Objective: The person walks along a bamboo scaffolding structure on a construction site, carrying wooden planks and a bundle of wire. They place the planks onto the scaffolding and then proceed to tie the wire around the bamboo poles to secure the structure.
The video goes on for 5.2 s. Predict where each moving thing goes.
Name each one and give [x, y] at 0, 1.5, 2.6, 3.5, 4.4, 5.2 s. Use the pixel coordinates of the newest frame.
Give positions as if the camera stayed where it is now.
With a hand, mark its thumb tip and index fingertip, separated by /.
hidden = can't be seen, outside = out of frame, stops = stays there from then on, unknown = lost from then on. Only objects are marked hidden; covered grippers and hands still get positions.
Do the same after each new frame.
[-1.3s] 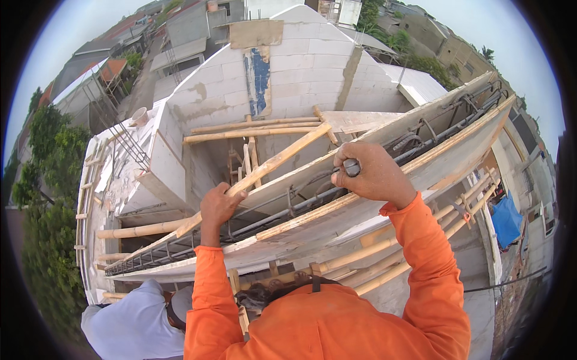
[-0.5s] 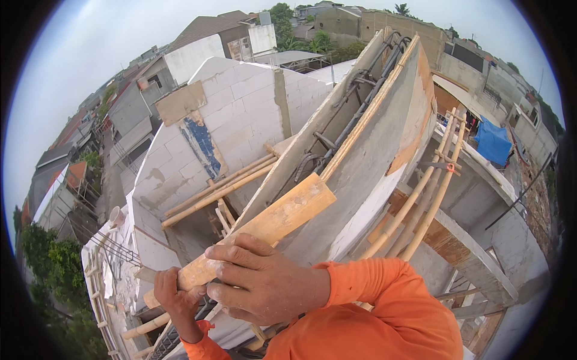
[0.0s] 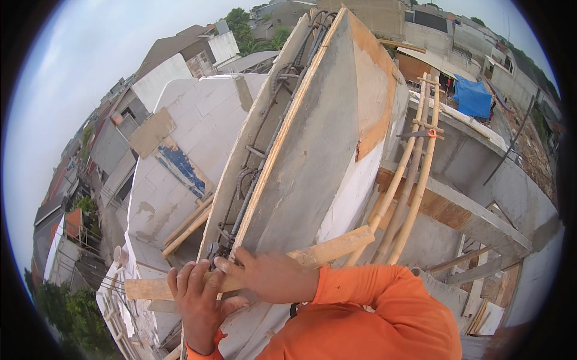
long wooden plank: [252, 272] [189, 311] [186, 301] [197, 337] [298, 312] [301, 314]
left hand: [244, 298]/[208, 276] outside outside [344, 358]/[343, 359] [287, 357]/[287, 359] outside
right hand: [251, 287]/[225, 260] [215, 319]/[216, 313] [214, 312]/[214, 310] [236, 347]/[235, 345] [306, 306]/[302, 306] [301, 308]/[297, 308]

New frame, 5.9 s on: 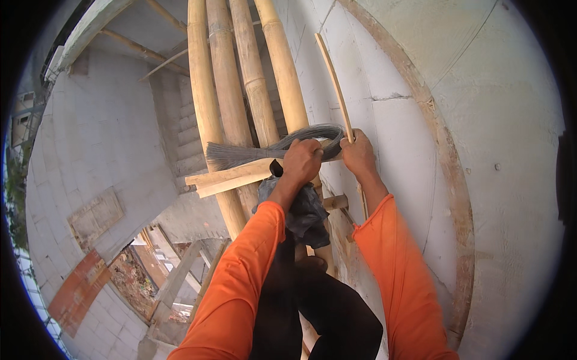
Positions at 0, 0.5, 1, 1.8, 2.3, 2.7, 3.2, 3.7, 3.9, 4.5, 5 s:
long wooden plank: [348, 128] [348, 142] [349, 128] [350, 123] [349, 149] [378, 131] [534, 213] hidden hidden hidden hidden
looped bundle of tie wire: [279, 149] [277, 148] [276, 149] [275, 149] [272, 150] [276, 150] [272, 150] [296, 159] stops
thin strands of tie wire: hidden hidden hidden hidden hidden [348, 149] [360, 214] hidden hidden hidden hidden
left hand: [319, 152]/[318, 151] [311, 156]/[312, 147] [285, 164]/[285, 151] [286, 164]/[285, 152] [286, 161]/[283, 150] [286, 158]/[282, 148] [273, 162]/[273, 148] unknown
right hand: [344, 140]/[348, 136] [337, 131]/[335, 139] [345, 136]/[349, 135] [350, 133]/[351, 128] [338, 138]/[336, 145] [361, 154]/[365, 166] [426, 280]/[435, 280] unknown

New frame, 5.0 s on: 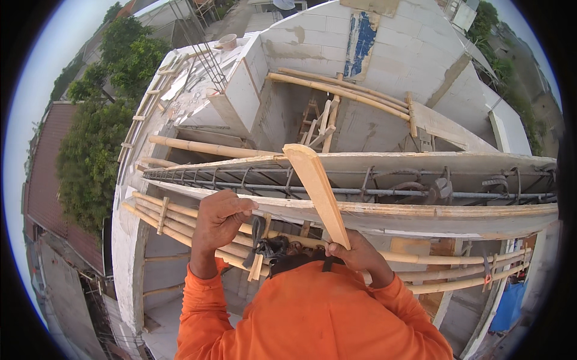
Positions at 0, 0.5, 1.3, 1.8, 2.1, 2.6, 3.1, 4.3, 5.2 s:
long wooden plank: [321, 196] [463, 228] [500, 276] [474, 262] [472, 252] [473, 271] [517, 175] [498, 167] [505, 184]
thin strands of tie wire: [293, 225] [314, 209] [344, 153] [312, 22] [346, 15] [262, 241] [199, 128] [216, 142] [189, 207]
left hand: [252, 211]/[254, 204] [233, 190]/[238, 184] [240, 143]/[241, 140] [259, 98]/[265, 97] [271, 84]/[278, 84] [220, 100]/[221, 96] [194, 109]/[196, 106] [198, 134]/[200, 129] [73, 185]/[70, 171]
right hand: [328, 245]/[328, 246] [400, 253]/[403, 249] [465, 272]/[469, 268] [420, 268]/[422, 260] [404, 264]/[403, 258] [419, 276]/[416, 267] [514, 228]/[542, 190] [507, 183]/[514, 149] [334, 249]/[330, 236]

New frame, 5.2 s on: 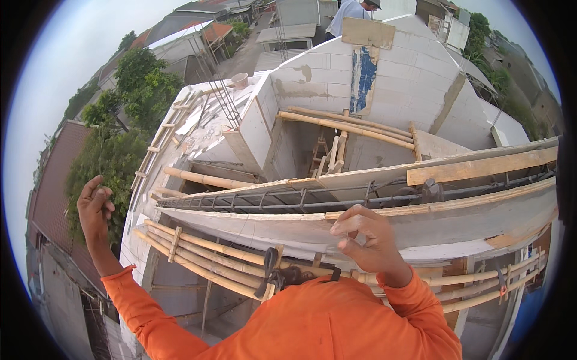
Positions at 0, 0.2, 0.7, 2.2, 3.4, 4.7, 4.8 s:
thin strands of tie wire: [216, 211] [199, 222] [295, 225] [314, 236] [304, 235] [303, 235] [316, 223]
left hand: [102, 189]/[99, 177] [108, 226]/[107, 215] [294, 253]/[296, 242] [312, 252]/[316, 256] [311, 252]/[314, 255] [301, 245]/[306, 243] [290, 253]/[293, 247]
right hand: [340, 243]/[336, 231] [298, 241]/[293, 234] [299, 213]/[291, 214] [325, 214]/[319, 212] [336, 212]/[321, 221] [332, 180]/[323, 189] [373, 151]/[363, 154]

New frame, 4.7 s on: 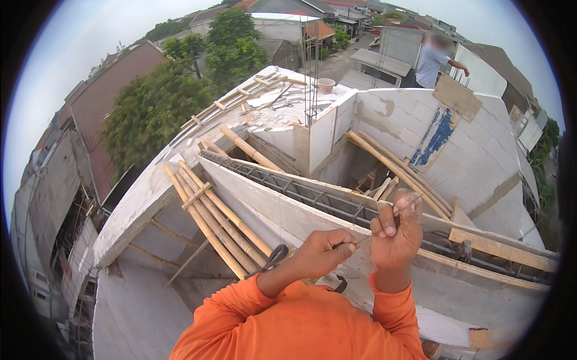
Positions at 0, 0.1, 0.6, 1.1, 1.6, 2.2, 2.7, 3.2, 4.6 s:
thin strands of tie wire: [365, 238] [381, 232] [335, 214] [338, 216] [343, 219] [363, 204] [369, 202] [346, 157] [355, 174]
left hand: [355, 246]/[356, 248] [343, 249]/[344, 246] [254, 224]/[255, 217] [261, 226]/[261, 220] [270, 223]/[270, 216] [306, 212]/[311, 203] [310, 236]/[318, 233] [259, 181]/[258, 178] [246, 204]/[248, 199]
right hand: [415, 203]/[405, 206] [449, 196]/[443, 195] [477, 187]/[474, 183] [472, 180]/[468, 178] [465, 178]/[459, 176] [462, 167]/[459, 173] [491, 140]/[489, 147] [475, 132]/[475, 136] [482, 146]/[478, 143]

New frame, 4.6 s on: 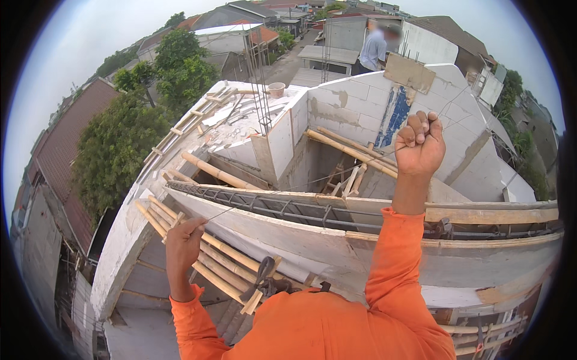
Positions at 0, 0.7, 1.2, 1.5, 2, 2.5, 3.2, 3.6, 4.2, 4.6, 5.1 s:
thin strands of tie wire: [307, 183] [403, 248] [414, 276] [407, 253] [403, 277] [404, 286] [405, 286] [394, 271] [388, 293] [398, 277] [388, 277]
left hand: [211, 234]/[211, 229] [232, 275]/[237, 272] [235, 292]/[235, 286] [242, 222]/[242, 219] [239, 263]/[245, 259] [246, 277]/[247, 272] [257, 270]/[265, 269] [262, 235]/[269, 229] [255, 268]/[267, 264] [279, 251]/[287, 247] [325, 274]/[334, 271]
right hand: [439, 119]/[434, 117] [533, 200]/[534, 196] [536, 244]/[537, 241] [532, 248]/[532, 247] [528, 259]/[528, 255] [533, 261]/[531, 258] [529, 272]/[528, 266] [522, 282]/[522, 277] [522, 287]/[521, 281] [521, 277]/[522, 265] [480, 283]/[472, 274]

